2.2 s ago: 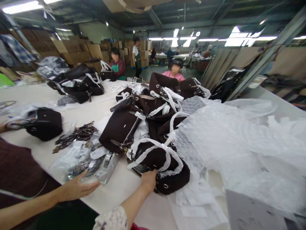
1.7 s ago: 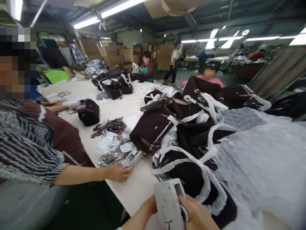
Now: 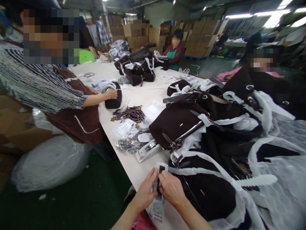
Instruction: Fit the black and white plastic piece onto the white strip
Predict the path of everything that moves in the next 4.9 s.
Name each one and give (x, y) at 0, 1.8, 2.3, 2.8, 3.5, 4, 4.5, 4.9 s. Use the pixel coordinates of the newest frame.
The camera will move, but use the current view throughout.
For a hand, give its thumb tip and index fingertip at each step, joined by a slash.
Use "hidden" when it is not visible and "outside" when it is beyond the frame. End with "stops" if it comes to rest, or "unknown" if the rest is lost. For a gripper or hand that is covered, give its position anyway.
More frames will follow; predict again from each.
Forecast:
grey tape dispenser: (159, 195) (167, 191) stops
black plastic tape hub: (158, 184) outside outside outside outside outside outside outside
left hand: (154, 195)/(156, 169) outside outside outside outside outside outside outside

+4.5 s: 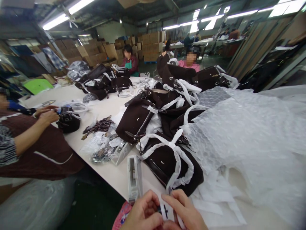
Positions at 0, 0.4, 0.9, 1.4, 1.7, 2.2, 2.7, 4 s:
black plastic tape hub: (164, 211) outside (170, 229) outside outside outside (174, 228) (172, 225)
white tape core ring: (164, 212) outside outside outside outside outside outside (172, 225)
white tape core ring: (181, 222) outside outside outside outside outside outside hidden
left hand: (161, 222)/(158, 209) outside/(160, 226) outside/(165, 226) outside outside outside outside/(169, 226) outside
right hand: (165, 226)/(159, 201) outside outside/(169, 229) outside outside outside/(170, 229) outside/(173, 224) (178, 223)/(164, 217)

